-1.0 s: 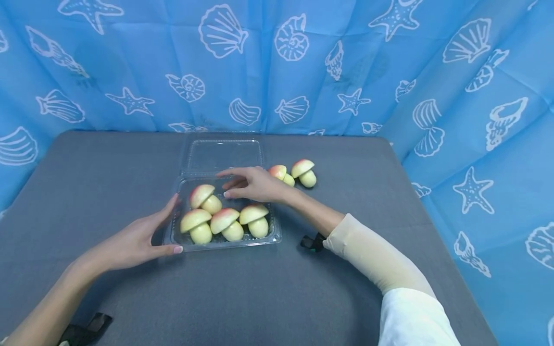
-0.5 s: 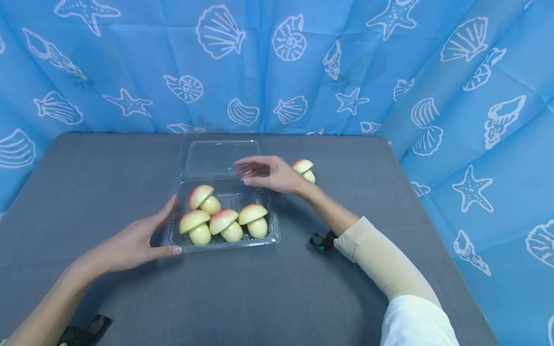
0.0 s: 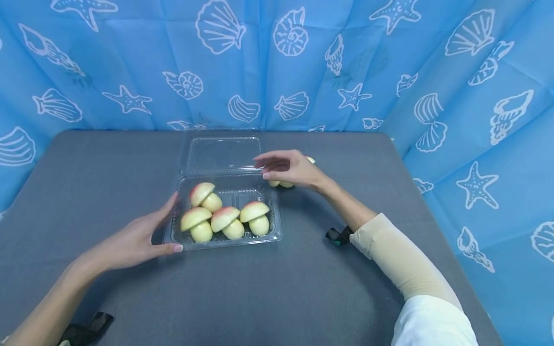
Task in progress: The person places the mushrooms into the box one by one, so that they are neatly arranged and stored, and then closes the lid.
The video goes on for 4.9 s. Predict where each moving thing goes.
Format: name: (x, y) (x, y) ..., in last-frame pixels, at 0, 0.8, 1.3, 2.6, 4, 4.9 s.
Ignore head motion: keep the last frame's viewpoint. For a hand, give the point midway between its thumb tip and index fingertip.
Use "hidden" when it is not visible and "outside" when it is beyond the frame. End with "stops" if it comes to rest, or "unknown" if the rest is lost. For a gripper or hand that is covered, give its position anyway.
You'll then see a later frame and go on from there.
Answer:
yellow toy mushroom with red-tinted cap: (310, 161) (310, 161) (310, 161) (305, 165) (302, 157) (264, 168)
right hand: (265, 168) (296, 154) (309, 153) (313, 164) (308, 154) (272, 165)

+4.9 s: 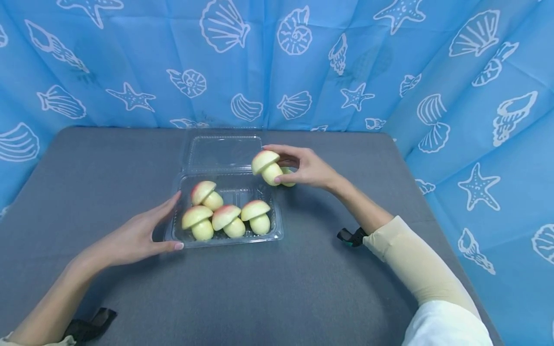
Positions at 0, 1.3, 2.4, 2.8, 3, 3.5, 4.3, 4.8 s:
yellow toy mushroom with red-tinted cap: (267, 166) (234, 188) (229, 192) stops
right hand: (274, 164) (240, 185) (234, 191) (238, 191) (244, 187) (259, 179) (287, 163) (293, 166)

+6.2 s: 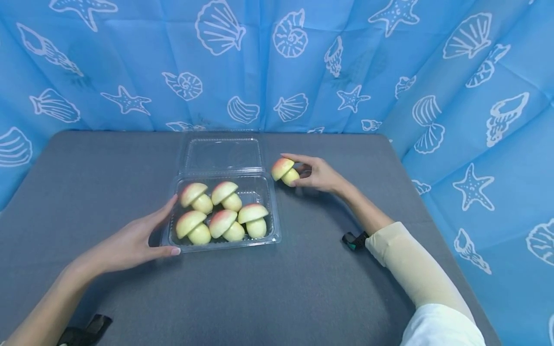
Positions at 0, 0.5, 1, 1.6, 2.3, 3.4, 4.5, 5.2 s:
yellow toy mushroom with red-tinted cap: (285, 172) (282, 167) (268, 171) (256, 179) (250, 188) stops
right hand: (291, 170) (289, 165) (274, 170) (263, 178) (255, 188) (260, 183) (271, 163) (271, 164)

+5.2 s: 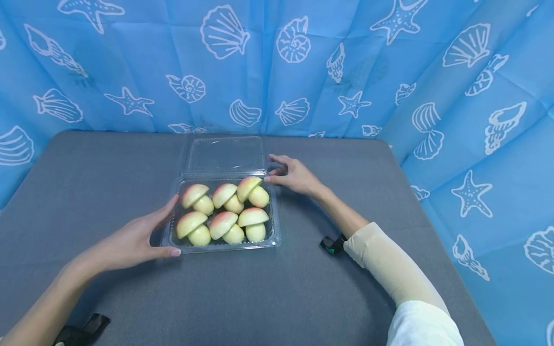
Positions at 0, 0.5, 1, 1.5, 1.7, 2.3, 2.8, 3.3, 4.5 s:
clear plastic box with hinged lid: (225, 195) (225, 190) (228, 190) (229, 195) (229, 201) (229, 206) stops
right hand: (273, 167) (279, 165) (285, 168) (289, 170) (291, 171) (287, 181) (286, 186) (286, 198) (285, 212)

